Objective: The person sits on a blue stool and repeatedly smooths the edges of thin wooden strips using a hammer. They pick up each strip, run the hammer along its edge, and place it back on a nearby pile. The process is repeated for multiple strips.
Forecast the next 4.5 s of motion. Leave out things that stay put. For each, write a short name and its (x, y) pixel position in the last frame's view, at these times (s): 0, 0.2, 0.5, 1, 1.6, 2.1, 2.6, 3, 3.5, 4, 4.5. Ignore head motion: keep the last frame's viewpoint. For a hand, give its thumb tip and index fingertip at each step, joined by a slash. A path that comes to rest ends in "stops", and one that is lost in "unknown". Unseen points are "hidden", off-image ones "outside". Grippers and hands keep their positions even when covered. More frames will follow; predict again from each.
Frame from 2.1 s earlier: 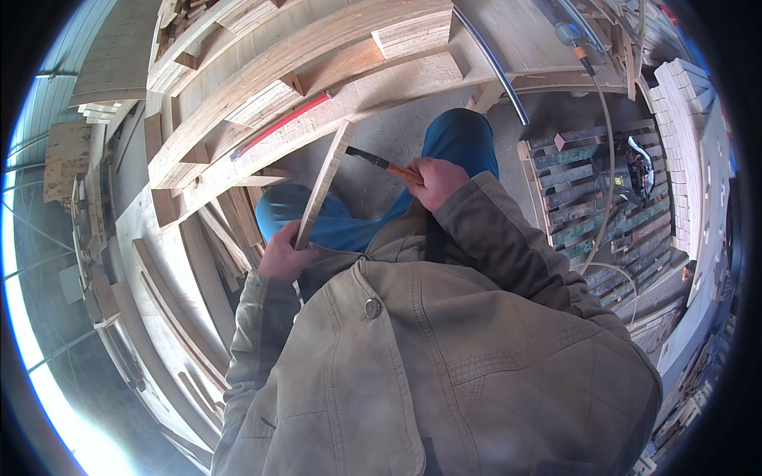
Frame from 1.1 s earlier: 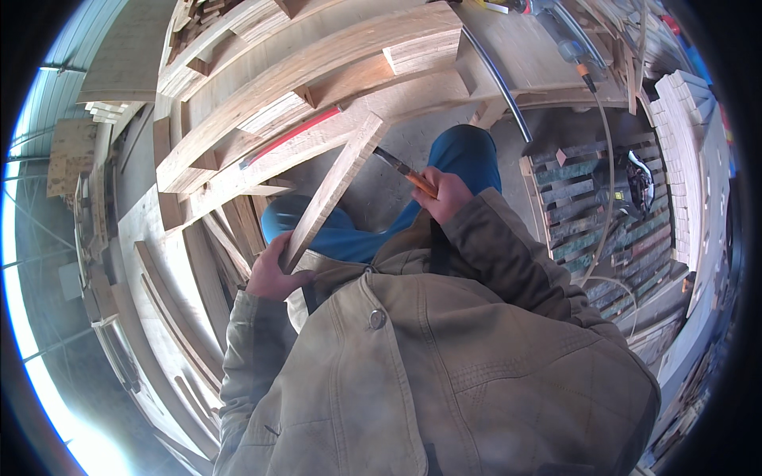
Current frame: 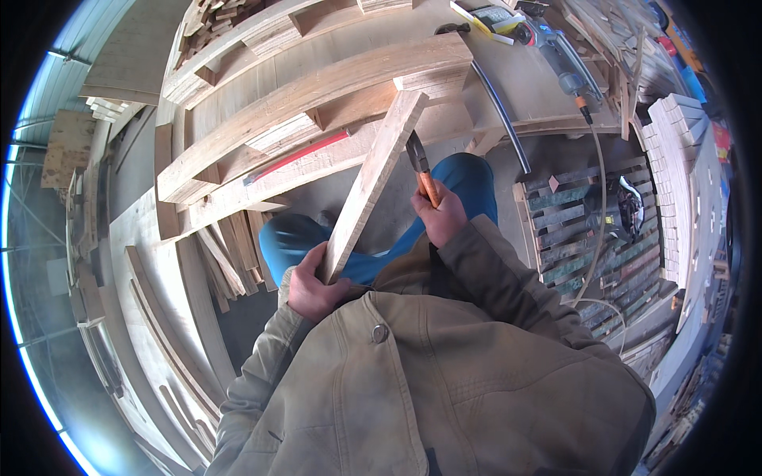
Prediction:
orange-handled pliers: (423, 168) (417, 161) (416, 158) (419, 164) (413, 169) (417, 161) (414, 162) (411, 164) (424, 165) (420, 178) (405, 183)
thin wooden strip: (374, 186) (376, 176) (373, 177) (361, 183) (355, 188) (377, 180) (383, 178) (384, 181) (383, 189) (334, 186) (326, 187)
left hand: (347, 282)/(332, 244) (355, 277)/(340, 237) (360, 278)/(344, 240) (341, 283)/(328, 243) (334, 289)/(330, 250) (359, 275)/(348, 241) (366, 272)/(349, 231) (365, 276)/(353, 235) (362, 285)/(357, 245) (320, 296)/(323, 251) (322, 292)/(318, 246)
right hand: (411, 199)/(418, 197) (402, 193)/(407, 193) (404, 192)/(409, 193) (420, 196)/(429, 192) (414, 199)/(414, 199) (405, 183)/(395, 184) (393, 178)/(386, 183) (391, 194)/(389, 179) (401, 200)/(403, 188) (418, 214)/(419, 197) (415, 212)/(415, 196)

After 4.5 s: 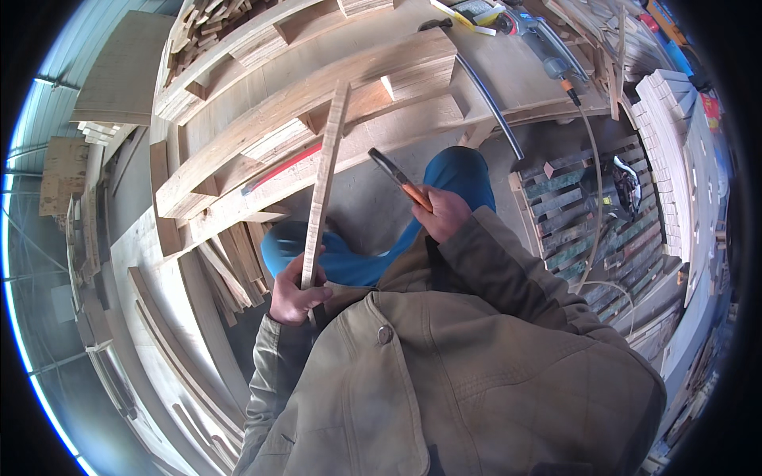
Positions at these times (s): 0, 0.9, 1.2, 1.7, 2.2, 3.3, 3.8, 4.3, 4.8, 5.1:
thin wooden strip: (324, 190) (258, 170) (200, 148) (192, 31) outside hidden hidden hidden hidden hidden
left hand: (328, 294)/(321, 249) (293, 274)/(279, 238) (248, 247)/(233, 214) (188, 102)/(181, 90) (188, 14)/(188, 15) (188, 263)/(187, 258) (201, 263)/(195, 262) (183, 234)/(157, 227) (178, 231)/(174, 233) (175, 241)/(174, 239)
right hand: (413, 208)/(412, 192) (412, 216)/(411, 206) (413, 213)/(414, 207) (414, 214)/(414, 207) (414, 215)/(417, 210) (420, 207)/(420, 202) (423, 204)/(421, 199) (425, 204)/(424, 200) stops

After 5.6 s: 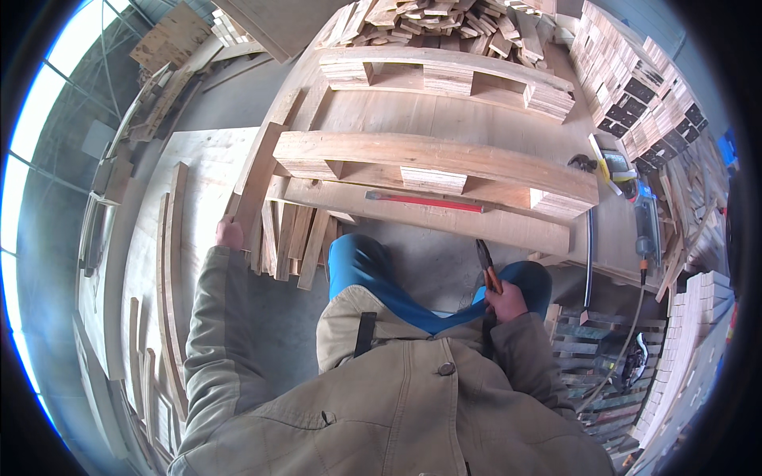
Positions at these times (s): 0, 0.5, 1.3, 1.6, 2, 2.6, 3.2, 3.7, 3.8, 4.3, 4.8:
thin wooden strip: (252, 181) (253, 184) (267, 219) (271, 205) (297, 229) (284, 239) (312, 280) (320, 293) (324, 295) (325, 287) (353, 248)
left hand: (235, 222)/(237, 220) (258, 234)/(233, 220) (290, 286)/(308, 252) (314, 292)/(322, 242) (321, 251)/(322, 220) (337, 251)/(311, 215) (332, 244)/(337, 224) (296, 265)/(322, 230) (304, 272)/(323, 232) (307, 305)/(324, 257) (325, 286)/(351, 253)

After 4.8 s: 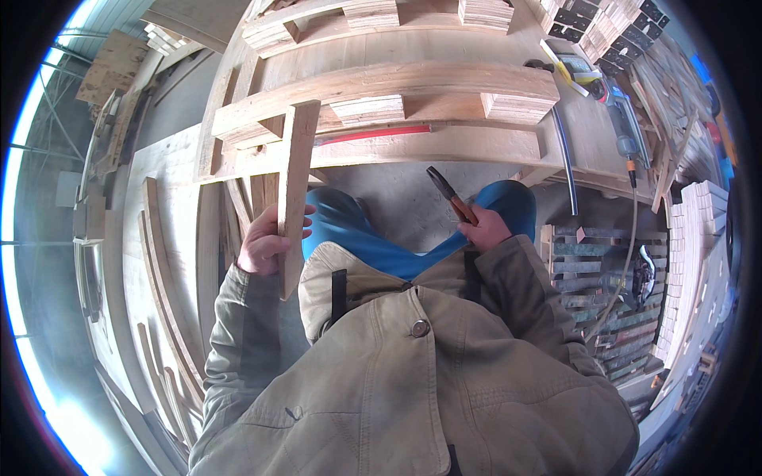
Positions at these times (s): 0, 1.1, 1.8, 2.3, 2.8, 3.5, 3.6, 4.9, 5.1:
orange-handled pliers: (452, 198) (426, 208) (425, 209) (425, 209) (426, 209) (430, 207) (430, 207) (433, 208) (436, 210)
thin wooden strip: (294, 196) (374, 199) (371, 197) (370, 197) (374, 199) (378, 197) (378, 197) (382, 198) (376, 202)
left hand: (282, 244)/(303, 206) (356, 238)/(350, 217) (353, 236)/(346, 215) (352, 237)/(347, 214) (355, 240)/(350, 216) (357, 238)/(355, 224) (357, 237)/(355, 223) (361, 247)/(356, 216) (351, 259)/(343, 224)
right hand: (461, 225)/(462, 214) (456, 236)/(448, 218) (455, 237)/(446, 218) (455, 238)/(446, 219) (451, 237)/(446, 221) (440, 230)/(449, 227) stops

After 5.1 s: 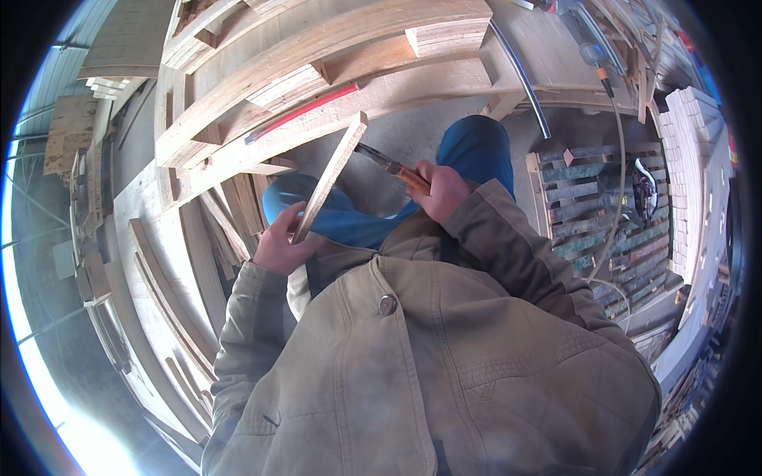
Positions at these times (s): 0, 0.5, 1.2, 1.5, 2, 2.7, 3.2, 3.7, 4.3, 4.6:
orange-handled pliers: (394, 168) (407, 157) (407, 120) (409, 126) (406, 129) (402, 117) (405, 112) (404, 111) (406, 128) (407, 132)
thin wooden strip: (330, 177) (332, 167) (360, 127) (361, 134) (357, 136) (369, 130) (376, 128) (374, 130) (346, 128) (327, 127)
left hand: (320, 242)/(305, 209) (304, 248)/(292, 220) (358, 228)/(351, 206) (366, 238)/(355, 209) (358, 236)/(346, 210) (366, 219)/(350, 200) (369, 218)/(352, 199) (367, 222)/(355, 201) (356, 229)/(353, 200) (350, 226)/(344, 198)
right hand: (406, 192)/(414, 181) (414, 181)/(419, 173) (401, 159)/(408, 155) (405, 165)/(411, 162) (407, 166)/(404, 156) (389, 153)/(382, 146) (382, 141)/(376, 143) (382, 148)/(382, 143) (401, 169)/(400, 159) (414, 166)/(414, 153)

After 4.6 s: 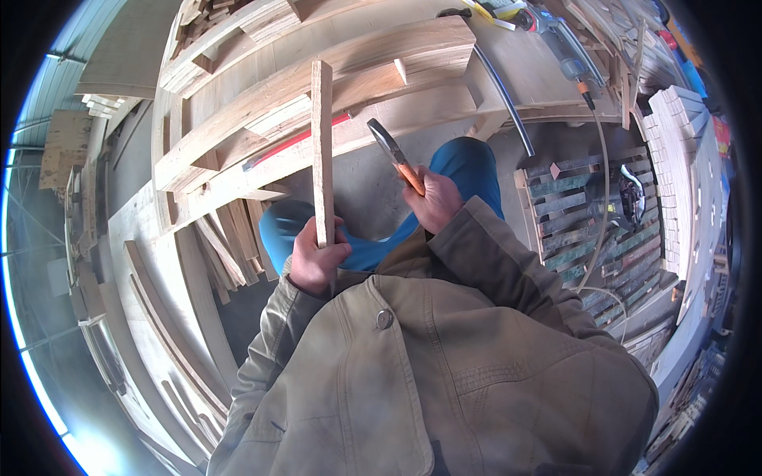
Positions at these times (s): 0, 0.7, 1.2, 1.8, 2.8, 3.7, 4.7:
orange-handled pliers: (398, 157) (391, 175) (394, 183) (388, 188) (391, 186) (403, 168) (414, 170)
thin wooden strip: (323, 155) (302, 157) (255, 148) outside outside hidden hidden
left hand: (346, 249)/(340, 222) (341, 245)/(326, 217) (307, 241)/(278, 197) (240, 72)/(216, 42) outside (184, 232)/(189, 225) (175, 207)/(152, 208)
right hand: (406, 190)/(405, 177) (408, 197)/(406, 183) (412, 207)/(409, 197) (410, 209)/(408, 202) (413, 210)/(410, 205) (416, 200)/(418, 198) (424, 199)/(427, 201)

